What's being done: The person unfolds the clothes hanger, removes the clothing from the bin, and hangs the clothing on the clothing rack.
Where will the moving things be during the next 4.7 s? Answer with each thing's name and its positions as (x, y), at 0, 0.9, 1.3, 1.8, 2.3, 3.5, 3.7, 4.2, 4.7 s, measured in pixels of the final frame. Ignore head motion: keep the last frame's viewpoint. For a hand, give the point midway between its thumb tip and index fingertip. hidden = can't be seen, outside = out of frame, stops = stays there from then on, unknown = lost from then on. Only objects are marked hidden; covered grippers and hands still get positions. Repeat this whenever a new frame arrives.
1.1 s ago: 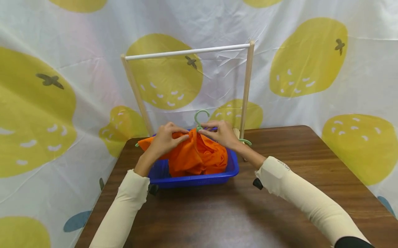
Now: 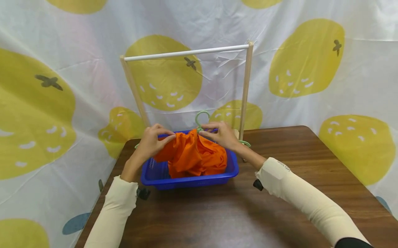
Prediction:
green plastic clothes hanger: (200, 130) (195, 131) (194, 132) (180, 121) (175, 119) (169, 131) (167, 130) (168, 130) (178, 131)
left hand: (178, 136) (195, 134) (196, 133) (185, 122) (181, 121) (172, 131) (171, 131) (173, 130) (182, 131)
right hand: (203, 130) (199, 130) (198, 129) (207, 135) (215, 141) (224, 131) (224, 131) (222, 132) (205, 134)

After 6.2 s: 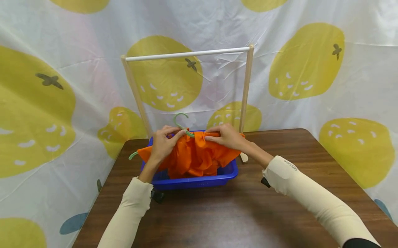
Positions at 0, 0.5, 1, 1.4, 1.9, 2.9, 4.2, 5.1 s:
green plastic clothes hanger: (184, 130) (190, 131) (195, 128) (196, 126) (186, 93) (191, 73) stops
orange t-shirt: (192, 154) (193, 153) (194, 152) (195, 151) (191, 133) (193, 123) (192, 124) (194, 121)
left hand: (188, 130) (191, 129) (166, 141) (163, 143) (156, 118) (162, 97) (158, 151) (159, 151)
right hand: (206, 136) (201, 135) (205, 132) (206, 131) (217, 122) (217, 137) (199, 166) (201, 149)

